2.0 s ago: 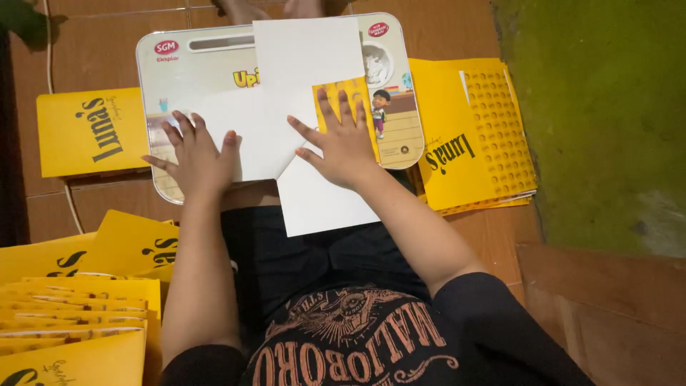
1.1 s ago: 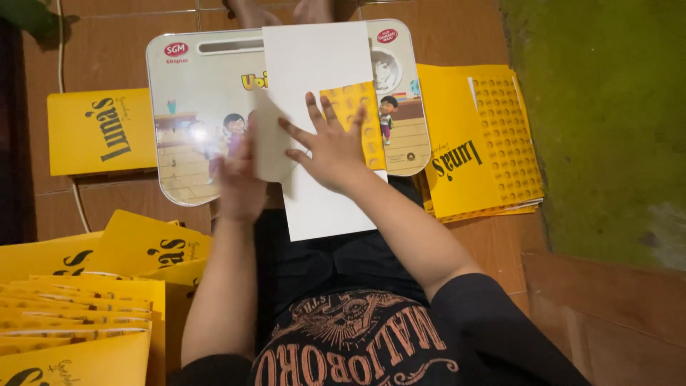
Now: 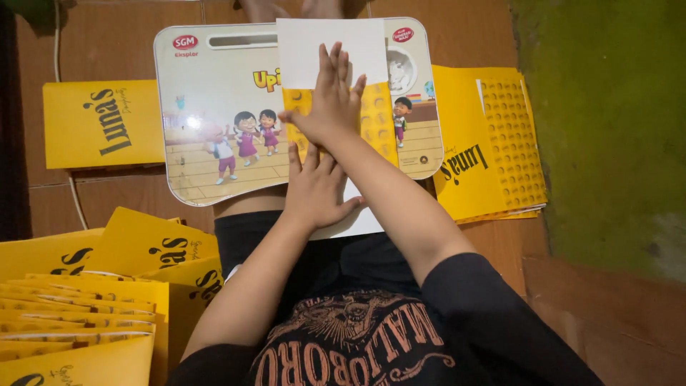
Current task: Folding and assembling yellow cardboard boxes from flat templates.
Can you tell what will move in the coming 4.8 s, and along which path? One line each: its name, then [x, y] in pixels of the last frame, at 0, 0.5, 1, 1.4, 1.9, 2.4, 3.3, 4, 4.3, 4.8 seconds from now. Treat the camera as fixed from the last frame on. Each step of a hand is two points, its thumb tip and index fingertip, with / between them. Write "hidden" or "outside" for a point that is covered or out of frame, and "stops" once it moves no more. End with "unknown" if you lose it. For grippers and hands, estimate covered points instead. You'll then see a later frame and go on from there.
yellow Luna's cardboard box: [337, 129] [336, 134] [336, 137] [337, 138] [338, 138] [336, 141] [334, 128] [334, 105] [340, 105] [335, 110]
left hand: [362, 199]/[344, 151] [365, 201]/[347, 150] [355, 196]/[346, 152] [327, 123]/[299, 85] [329, 124]/[306, 92] [329, 122]/[292, 87] [334, 122]/[334, 99] [354, 130]/[325, 94] [331, 130]/[311, 85] [319, 116]/[307, 86]
right hand: [282, 116]/[324, 47] [294, 46]/outside [339, 138]/[343, 139] [343, 128]/[344, 110] [271, 76]/[267, 40] [355, 96]/[369, 52] [362, 214]/[347, 197] [344, 127]/[355, 92] [326, 131]/[338, 99] [363, 142]/[381, 109]

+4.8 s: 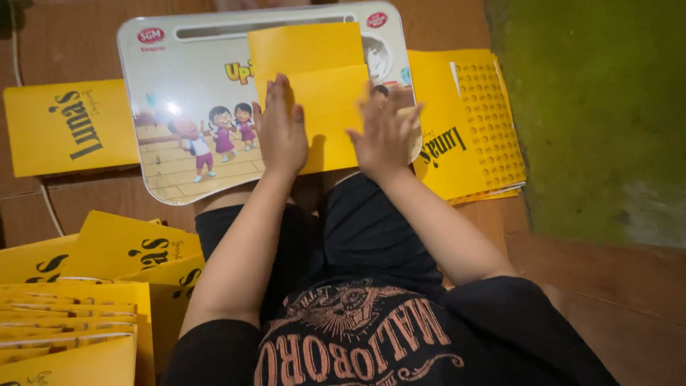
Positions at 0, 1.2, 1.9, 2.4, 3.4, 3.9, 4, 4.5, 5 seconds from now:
yellow Luna's cardboard box: [313, 99] [206, 134] outside outside hidden hidden hidden hidden hidden
yellow Luna's cardboard box: [466, 124] [466, 124] [466, 124] [466, 124] [466, 124] [450, 137] [451, 141] [445, 140] [451, 122]
left hand: [298, 106]/[284, 77] [184, 165]/[127, 141] outside outside [514, 225]/[534, 197] [482, 199]/[449, 163] [480, 194]/[445, 161] [483, 180]/[466, 150] [494, 168]/[479, 149]
right hand: [345, 130]/[361, 96] [334, 148]/[338, 133] outside [160, 255]/[157, 203] [517, 171]/[524, 167] [520, 158]/[545, 162] [518, 160]/[544, 163] [496, 178]/[516, 172] [494, 190]/[504, 155]

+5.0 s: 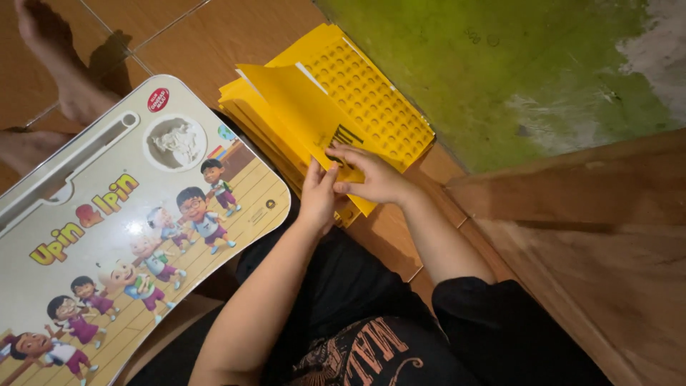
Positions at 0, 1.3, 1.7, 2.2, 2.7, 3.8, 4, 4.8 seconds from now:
yellow Luna's cardboard box: [305, 123] [109, 201] [105, 200] [23, 243] [44, 239] [74, 197] [90, 201] [99, 189]
left hand: [331, 166]/[316, 152] [103, 326]/[1, 332] [109, 325]/[14, 331] [89, 302]/[84, 290] outside [137, 264]/[91, 237] [158, 266]/[87, 243] [96, 308]/[41, 300]
right hand: [335, 191]/[327, 152] [169, 285]/[143, 283] [164, 281]/[132, 281] [91, 281]/[38, 298] [106, 197]/[38, 213] [126, 271]/[80, 221] [39, 134]/[28, 79] [206, 194]/[188, 156]

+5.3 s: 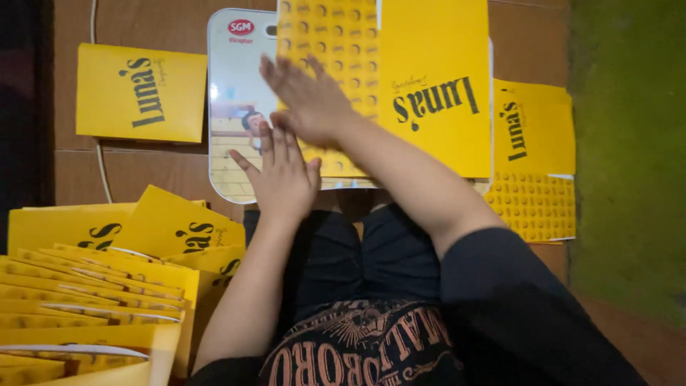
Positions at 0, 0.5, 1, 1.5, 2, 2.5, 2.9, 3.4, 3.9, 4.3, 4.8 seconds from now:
yellow Luna's cardboard box: [384, 86] [379, 78] [377, 81] [483, 140] [541, 189] [552, 169] [515, 131] [504, 99] [488, 158] [517, 194] [516, 192]
left hand: [314, 161]/[287, 131] [327, 171]/[282, 128] [312, 169]/[281, 125] [342, 115]/[277, 39] [510, 162]/[511, 138] [480, 178]/[498, 118] [440, 158]/[452, 145] [507, 181]/[544, 137] [622, 94]/[618, 79] [648, 103]/[623, 103] [633, 97]/[630, 81]
right hand: [272, 118]/[263, 70] [309, 157]/[298, 110] [441, 166]/[433, 146] [547, 181]/[621, 165] [614, 115]/outside [582, 114]/outside [524, 145]/[568, 127] [532, 178]/[529, 136] [547, 162]/[538, 142] [680, 161]/[641, 145] [685, 159]/[651, 132]

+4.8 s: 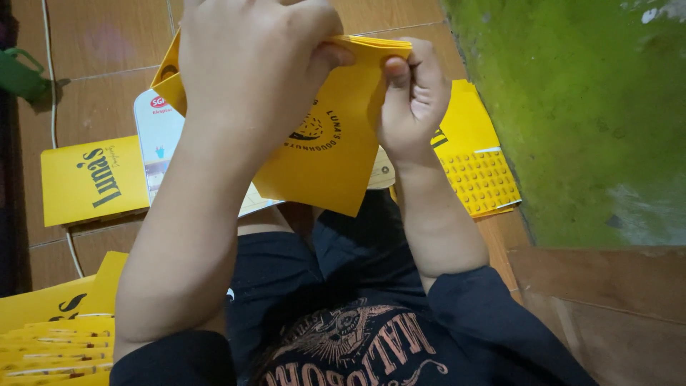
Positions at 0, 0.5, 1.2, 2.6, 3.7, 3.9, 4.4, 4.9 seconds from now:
yellow Luna's cardboard box: [313, 118] [311, 119] [314, 123] [305, 135] [292, 130] [289, 119] [300, 156] [312, 178]
left hand: [341, 32]/[323, 22] [270, 160]/[209, 54] [225, 91]/[219, 58] [217, 83]/[218, 96] [211, 113]/[186, 99] [262, 152]/[233, 115] [266, 158]/[237, 145] [285, 138]/[279, 113]
right hand: [391, 62]/[382, 56] [409, 50]/[398, 52] [414, 53]/[408, 47] [303, 66]/[327, 46] [349, 97]/[362, 61] [337, 137]/[348, 105] [328, 140]/[343, 92] [329, 167]/[311, 152]

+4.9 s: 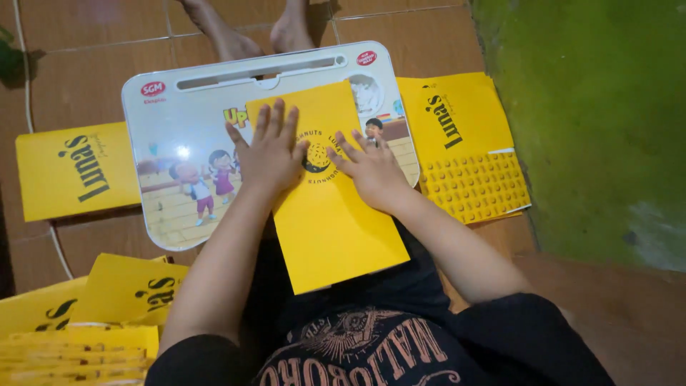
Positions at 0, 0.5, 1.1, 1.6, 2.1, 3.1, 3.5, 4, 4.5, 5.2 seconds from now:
yellow Luna's cardboard box: [326, 184] [330, 186] [331, 186] [332, 182] [336, 182] [334, 182] [333, 179] [325, 158] [323, 153] [329, 151]
left hand: [300, 142]/[293, 113] [297, 131]/[289, 104] [302, 141]/[267, 108] [277, 195]/[286, 190] [287, 199]/[286, 185] [287, 200]/[286, 189] [284, 193]/[284, 190] [259, 157]/[253, 148] [263, 139]/[249, 112] [249, 160]/[250, 128]
right hand: [345, 173]/[326, 156] [290, 115]/[292, 63] [356, 150]/[347, 129] [377, 190]/[361, 161] [373, 189]/[369, 171] [371, 185]/[368, 168] [372, 175]/[371, 170] [371, 142]/[376, 121] [380, 139]/[390, 115] [370, 132]/[385, 103]

